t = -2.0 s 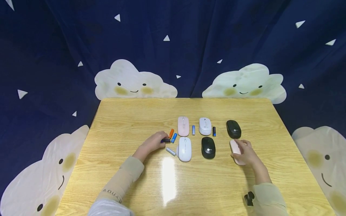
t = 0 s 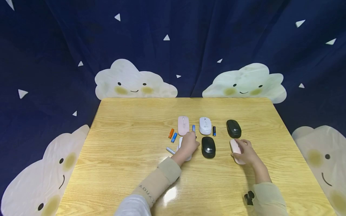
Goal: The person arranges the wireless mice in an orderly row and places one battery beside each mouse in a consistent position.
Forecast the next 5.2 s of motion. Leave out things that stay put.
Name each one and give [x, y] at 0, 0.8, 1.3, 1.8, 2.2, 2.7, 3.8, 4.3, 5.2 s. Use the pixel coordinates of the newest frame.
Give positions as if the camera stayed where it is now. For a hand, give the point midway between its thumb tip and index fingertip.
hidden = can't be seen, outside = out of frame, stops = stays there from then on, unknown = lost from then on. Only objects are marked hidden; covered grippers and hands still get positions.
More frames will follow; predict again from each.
left hand: [198, 141] [201, 144] [202, 147] [202, 147] [202, 147] [202, 145] [176, 150] [174, 153] [174, 155]

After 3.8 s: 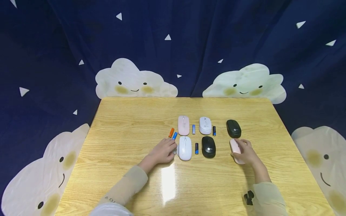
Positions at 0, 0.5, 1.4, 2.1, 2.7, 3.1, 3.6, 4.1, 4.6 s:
light gray battery: [174, 152] [173, 152] [173, 154] [176, 152] [196, 145] [210, 142] hidden hidden hidden
left hand: [176, 150] [174, 152] [174, 154] [178, 153] [199, 147] [211, 144] [221, 144] [223, 142] [224, 140]

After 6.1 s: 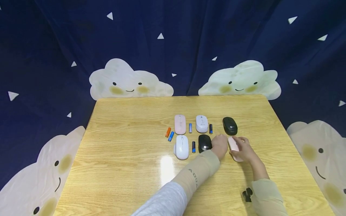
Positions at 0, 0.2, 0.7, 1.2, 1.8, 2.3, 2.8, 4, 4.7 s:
orange battery: [168, 132] [168, 132] [168, 132] [168, 132] [168, 132] [168, 132] [168, 130] [169, 130] [178, 126]
left hand: [225, 143] [226, 143] [226, 143] [224, 139] [193, 127] [171, 128] [171, 129] [172, 131] [180, 127]

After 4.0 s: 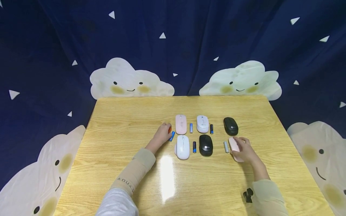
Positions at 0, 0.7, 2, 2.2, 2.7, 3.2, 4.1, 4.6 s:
orange battery: [170, 130] [179, 126] [213, 128] [217, 129] [222, 130] hidden hidden hidden
left hand: [173, 131] [181, 127] [214, 130] [218, 131] [223, 132] [225, 133] [225, 136] [224, 135]

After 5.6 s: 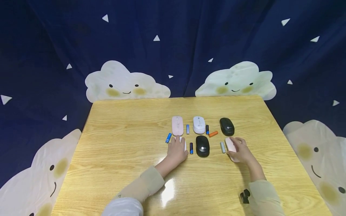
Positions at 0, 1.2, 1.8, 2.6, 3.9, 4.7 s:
orange battery: [214, 134] [212, 134] [210, 134] [212, 130] [237, 124] [236, 126]
right hand: [230, 144] [213, 134] [212, 135] [214, 129] [237, 125] [237, 127]

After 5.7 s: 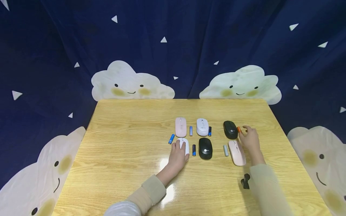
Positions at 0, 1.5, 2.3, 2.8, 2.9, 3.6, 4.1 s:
bright blue battery: [171, 139] [171, 139] [173, 137] [174, 136] [174, 136] [187, 129] hidden
left hand: [188, 148] [186, 145] [174, 137] [174, 137] [174, 137] [189, 130] [209, 132]
right hand: [243, 130] [236, 151] stops

